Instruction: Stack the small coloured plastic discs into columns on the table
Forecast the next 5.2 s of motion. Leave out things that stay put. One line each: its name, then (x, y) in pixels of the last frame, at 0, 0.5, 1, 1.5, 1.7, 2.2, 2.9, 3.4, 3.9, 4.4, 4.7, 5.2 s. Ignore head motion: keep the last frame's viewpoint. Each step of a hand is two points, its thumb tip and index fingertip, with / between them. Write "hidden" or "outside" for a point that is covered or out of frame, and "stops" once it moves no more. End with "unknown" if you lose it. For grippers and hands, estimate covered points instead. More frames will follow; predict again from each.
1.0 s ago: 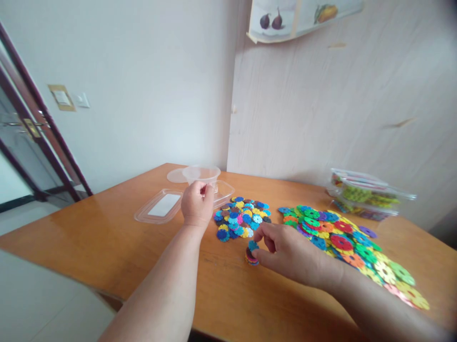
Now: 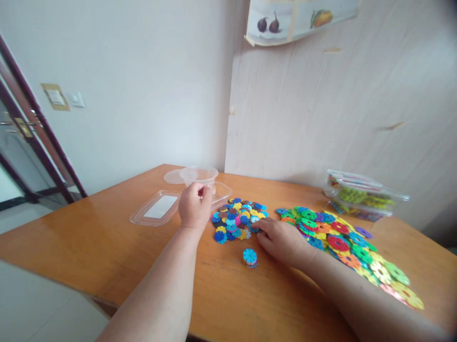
light blue plastic disc: (255, 229) (259, 236) (251, 249) (250, 253) stops
brown plastic disc: hidden hidden hidden hidden hidden hidden hidden (259, 231) (259, 230) (260, 237) (261, 236) (255, 243)
right hand: (263, 235)/(253, 232) (263, 241)/(261, 237) (256, 257)/(254, 249) (248, 266)/(253, 248) (250, 262)/(256, 254) (255, 257)/(256, 250) (253, 266)/(253, 252) (270, 227)/(265, 228) (268, 235)/(262, 239) (264, 241)/(263, 238) (265, 243)/(266, 242) (260, 253)/(257, 246)

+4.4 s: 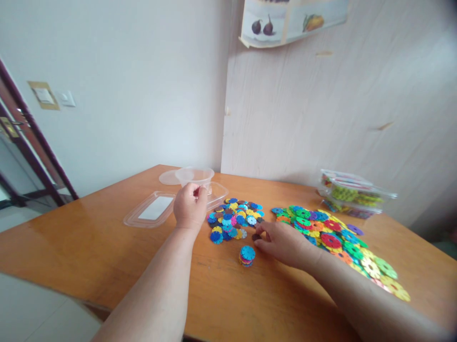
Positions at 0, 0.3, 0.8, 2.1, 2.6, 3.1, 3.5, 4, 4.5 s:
brown plastic disc: (256, 237) (257, 236) (251, 243) (247, 252) (247, 252) hidden hidden hidden hidden
yellow plastic disc: (242, 234) (242, 234) (242, 234) (241, 235) (250, 243) (247, 252) stops
whitish plastic disc: hidden hidden hidden hidden (242, 235) (242, 235) (242, 236) (253, 234) (251, 252)
right hand: (260, 240)/(258, 237) (260, 242)/(261, 242) (255, 252)/(253, 246) (243, 240)/(242, 235) (254, 250)/(250, 241) (249, 237)/(248, 235) (244, 238)/(247, 238) (253, 232)/(258, 233) (251, 244)/(255, 247)

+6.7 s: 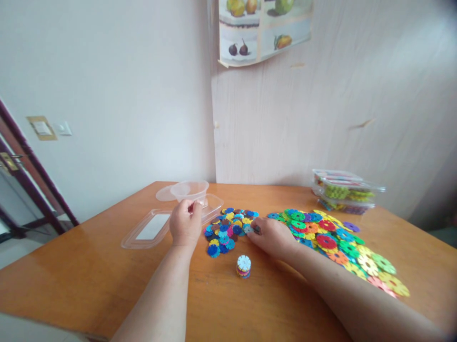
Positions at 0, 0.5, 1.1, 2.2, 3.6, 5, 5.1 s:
pale blue plastic disc: (247, 229) (248, 246) (248, 246) hidden hidden hidden hidden
brown plastic disc: (257, 229) (258, 228) (259, 226) (249, 246) (249, 246) hidden hidden
teal plastic disc: hidden hidden hidden (247, 228) (247, 229) (248, 244) (248, 244)
right hand: (251, 233)/(257, 234) (265, 227)/(262, 227) (263, 227)/(263, 231) (257, 232)/(259, 231) (249, 230)/(252, 228) (254, 226)/(255, 233) (253, 225)/(257, 236)

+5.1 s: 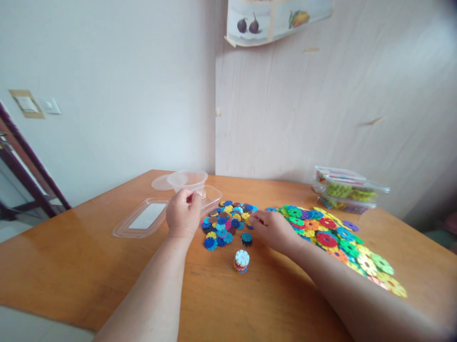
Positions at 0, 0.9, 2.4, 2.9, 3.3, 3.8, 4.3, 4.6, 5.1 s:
yellow plastic disc: (246, 216) (247, 232) (247, 241) (245, 242) (245, 242) (245, 242) hidden hidden hidden
dark blue plastic disc: hidden hidden hidden (251, 224) (251, 223) (249, 228) (244, 242) stops
right hand: (252, 219)/(255, 230) (246, 240)/(245, 233) (248, 251)/(247, 240) (263, 223)/(260, 221) (252, 224)/(255, 221) (252, 232)/(250, 230) (247, 247)/(242, 235) (248, 248)/(241, 242) (256, 221)/(256, 218)

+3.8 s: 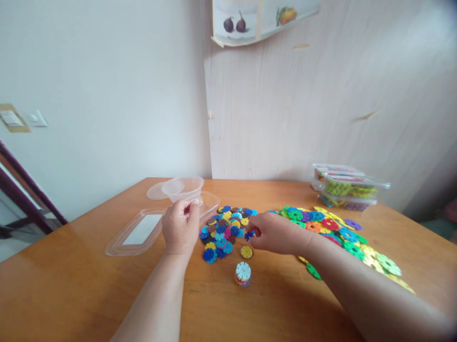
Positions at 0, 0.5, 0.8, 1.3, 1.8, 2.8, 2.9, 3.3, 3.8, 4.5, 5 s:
dark blue plastic disc: (249, 236) (245, 250) (246, 250) (247, 251) (247, 251) hidden hidden hidden hidden hidden hidden
dark blue plastic disc: hidden hidden hidden (251, 230) (252, 230) (247, 251) (247, 251) (247, 251) (247, 251) (247, 251) hidden
yellow plastic disc: hidden hidden hidden hidden hidden (253, 222) (253, 222) (253, 224) (256, 231) (254, 236) (246, 251)
right hand: (253, 240)/(251, 238) (249, 257)/(243, 244) (250, 258)/(243, 251) (257, 227)/(256, 224) (253, 230)/(258, 231) (254, 225)/(251, 221) (251, 224)/(247, 218) (251, 228)/(249, 226) (260, 230)/(258, 233) (260, 239)/(259, 236) (249, 257)/(244, 241)

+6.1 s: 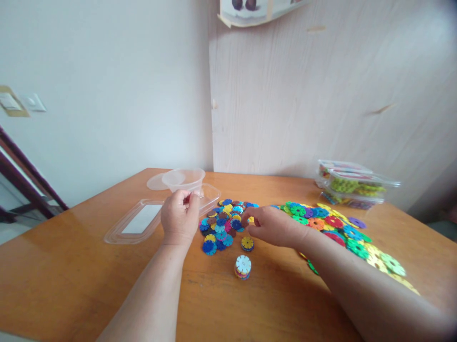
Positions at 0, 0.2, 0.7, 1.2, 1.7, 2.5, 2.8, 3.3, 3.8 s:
dark blue plastic disc: (236, 224) (236, 224) (243, 224) (246, 221) (247, 241) (247, 241) hidden hidden hidden
light blue plastic disc: hidden hidden hidden hidden (243, 227) (247, 224) (246, 240) stops
right hand: (251, 228)/(243, 224) (247, 225)/(235, 218) (248, 226)/(243, 221) (251, 227)/(246, 220) (252, 239)/(248, 231) (250, 227)/(247, 222) (249, 246)/(244, 237) (254, 250)/(243, 240) (251, 224)/(249, 216)

